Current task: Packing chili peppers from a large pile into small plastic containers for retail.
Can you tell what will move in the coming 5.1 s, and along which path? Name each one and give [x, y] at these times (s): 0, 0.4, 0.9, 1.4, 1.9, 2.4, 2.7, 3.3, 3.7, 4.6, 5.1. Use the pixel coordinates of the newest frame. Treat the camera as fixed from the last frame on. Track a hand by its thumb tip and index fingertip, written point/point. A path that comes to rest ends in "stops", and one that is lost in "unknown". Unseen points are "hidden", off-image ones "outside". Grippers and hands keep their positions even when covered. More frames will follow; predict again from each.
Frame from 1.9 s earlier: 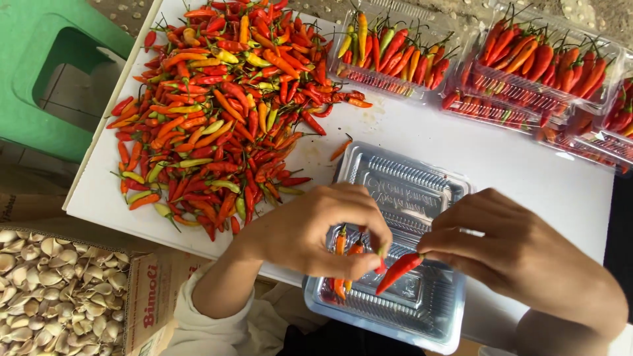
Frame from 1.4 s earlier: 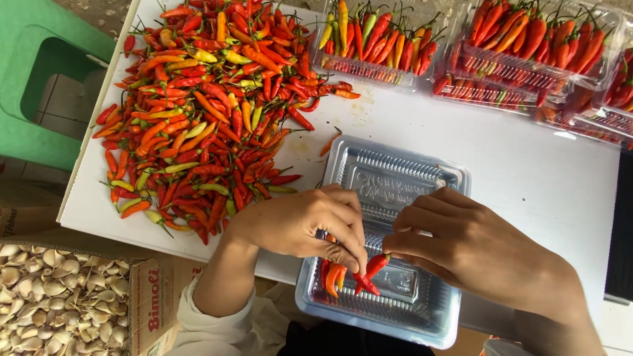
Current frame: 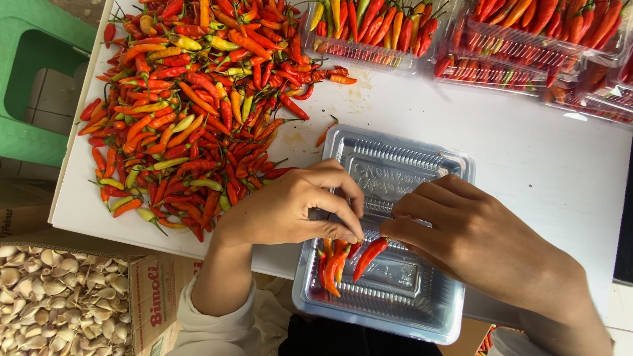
plump red chili pepper: [369, 256] [369, 257] [370, 264] [354, 265] [347, 268] [345, 269] [346, 266] stops
short crimson chili pepper: [354, 249] [352, 256] [351, 263] [367, 265] [367, 265] [358, 259] [369, 266] [389, 277] [401, 272] [357, 278] [358, 272]
left hand: [355, 239]/[362, 237] [358, 251]/[367, 244] [355, 243]/[362, 239] [357, 244]/[362, 238] [357, 252]/[354, 236] [359, 250]/[352, 236] [358, 241]/[344, 227] [358, 242]/[366, 229] [358, 235]/[367, 227] [357, 236]/[364, 231] [249, 101]/[250, 94]
right hand: [394, 243]/[383, 231] [394, 241]/[381, 230] [389, 244]/[377, 233] [379, 251]/[365, 239] [362, 239]/[366, 236] [355, 262]/[376, 258] [350, 269]/[375, 265] [383, 279]/[398, 278] [377, 288]/[365, 276] [367, 265]/[362, 256] [365, 280]/[361, 260]

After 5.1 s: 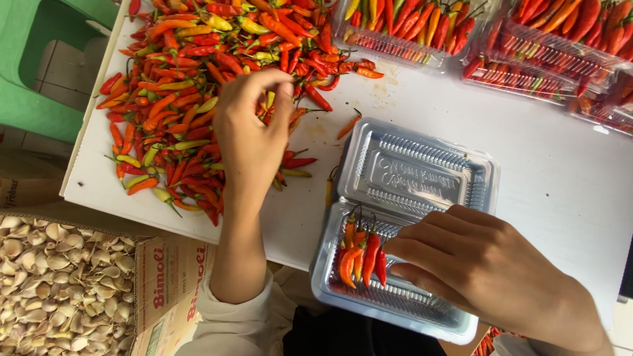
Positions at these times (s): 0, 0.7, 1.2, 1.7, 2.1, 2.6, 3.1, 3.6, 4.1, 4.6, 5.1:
long-stemmed orange-red chili pepper: hidden hidden [183, 61] [187, 68] [183, 71] [187, 74] [186, 75] [185, 76] [190, 78] [236, 80] [425, 180]
slender red chili pepper: hidden hidden hidden hidden hidden hidden hidden hidden hidden [317, 120] [454, 217]
left hand: [286, 85]/[288, 78] [245, 79]/[242, 69] [173, 77]/[143, 52] [170, 66]/[168, 55] [158, 65]/[155, 52] [159, 62]/[157, 49] [160, 63]/[154, 50] [154, 68]/[151, 54] [158, 66]/[154, 51] [212, 68]/[214, 57] [385, 167]/[388, 162]
right hand: [394, 274]/[390, 254] [284, 41]/[298, 47] [246, 41]/[235, 39] [189, 60]/[202, 60] [190, 73]/[218, 77] [212, 75]/[205, 60] [211, 74]/[218, 78] [219, 90]/[237, 87] [236, 90]/[246, 95] [352, 118]/[344, 112] [503, 224]/[490, 206]

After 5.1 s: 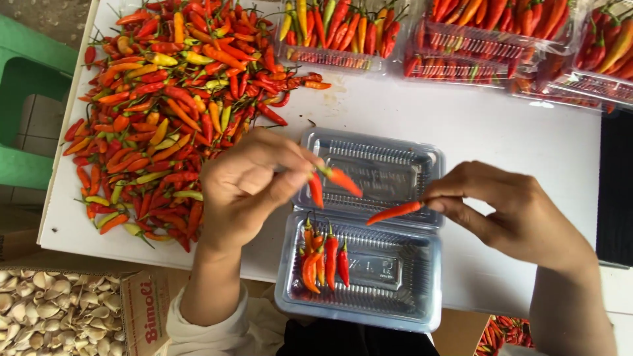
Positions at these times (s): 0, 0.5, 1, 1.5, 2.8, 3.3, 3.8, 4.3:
long-stemmed orange-red chili pepper: [343, 181] [381, 236] [392, 251] [391, 250] [385, 258] [378, 256] [371, 255] [364, 253]
small orange-red chili pepper: [315, 190] [363, 223] [364, 231] [364, 231] [363, 247] hidden hidden hidden
slender red chili pepper: [394, 212] [407, 231] [405, 241] [405, 242] [398, 251] hidden hidden hidden
left hand: [300, 175]/[302, 170] [370, 206]/[379, 201] [375, 215]/[383, 211] [375, 214]/[383, 211] [368, 225]/[386, 214] [363, 212]/[379, 193] [351, 216]/[367, 201] [353, 223]/[363, 218]
right hand: [437, 211]/[425, 196] [440, 219]/[428, 212] [426, 222]/[421, 211] [424, 221]/[418, 210] [415, 238]/[412, 220] [343, 256]/[350, 239] [348, 257]/[355, 251] [356, 263]/[359, 257]

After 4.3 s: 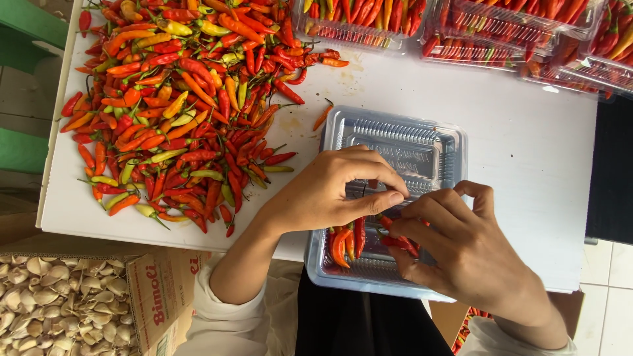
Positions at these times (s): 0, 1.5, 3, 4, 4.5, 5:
short crimson chili pepper: [390, 241] [391, 233] [375, 245] stops
long-stemmed orange-red chili pepper: [398, 229] [418, 219] [401, 242] [384, 232] stops
slender red chili pepper: hidden hidden hidden [422, 226] [425, 230] [406, 226]
left hand: [398, 199]/[404, 195] [380, 253]/[381, 238] [383, 222]/[376, 220] [400, 211]/[395, 196] [397, 211]/[389, 196] [391, 209]/[396, 185]
right hand: [391, 239]/[394, 233] [411, 226]/[419, 213] [422, 248]/[409, 229] [397, 213]/[406, 193] [409, 210]/[406, 200] [412, 207]/[420, 208]

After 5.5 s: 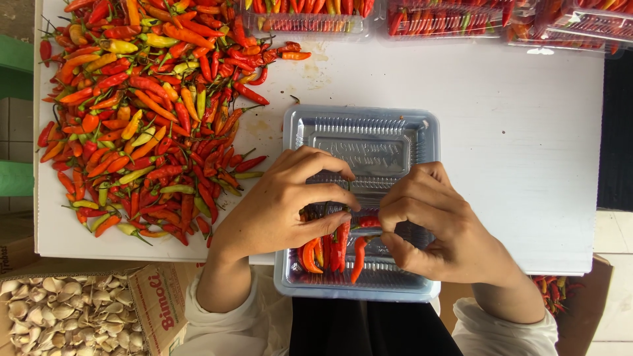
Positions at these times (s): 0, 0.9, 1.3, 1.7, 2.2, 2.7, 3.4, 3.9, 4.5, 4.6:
small orange-red chili pepper: [369, 222] hidden hidden hidden hidden [362, 255] [348, 255] stops
left hand: [348, 216]/[354, 207] [355, 225]/[350, 219] [354, 226]/[350, 217] [355, 225]/[351, 217] [355, 227]/[353, 209] [354, 222]/[352, 208] [349, 212]/[357, 198] [345, 203]/[356, 193] [331, 179]/[347, 180] [334, 179]/[347, 177]
right hand: [383, 232]/[391, 236] [360, 231]/[358, 216] [371, 235]/[372, 230] [373, 244]/[377, 243] [383, 266]/[352, 249] [393, 254]/[365, 245] [373, 257]/[347, 244] [364, 241]/[351, 226] [361, 242]/[362, 230] [364, 232]/[365, 223]

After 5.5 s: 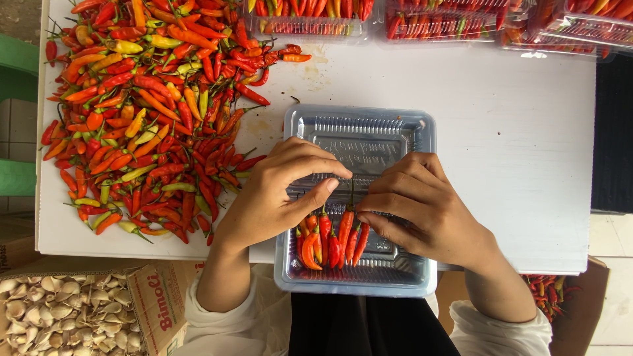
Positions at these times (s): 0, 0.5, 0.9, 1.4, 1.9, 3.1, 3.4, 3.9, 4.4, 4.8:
left hand: [335, 182]/[346, 176] [333, 186]/[344, 182] [340, 193]/[350, 179] [343, 192]/[354, 176] [342, 193]/[354, 178] [326, 181]/[339, 168] [231, 120]/[242, 106] [148, 131]/[149, 119] [193, 184]/[199, 175] [200, 185]/[210, 177]
right hand: [361, 218]/[361, 208] [360, 221]/[368, 212] [376, 223]/[367, 217] [375, 227]/[365, 217] [369, 232]/[365, 219] [368, 229]/[357, 218] [367, 228]/[357, 221] [363, 227]/[357, 220] [250, 183]/[242, 179] [253, 159]/[250, 160]

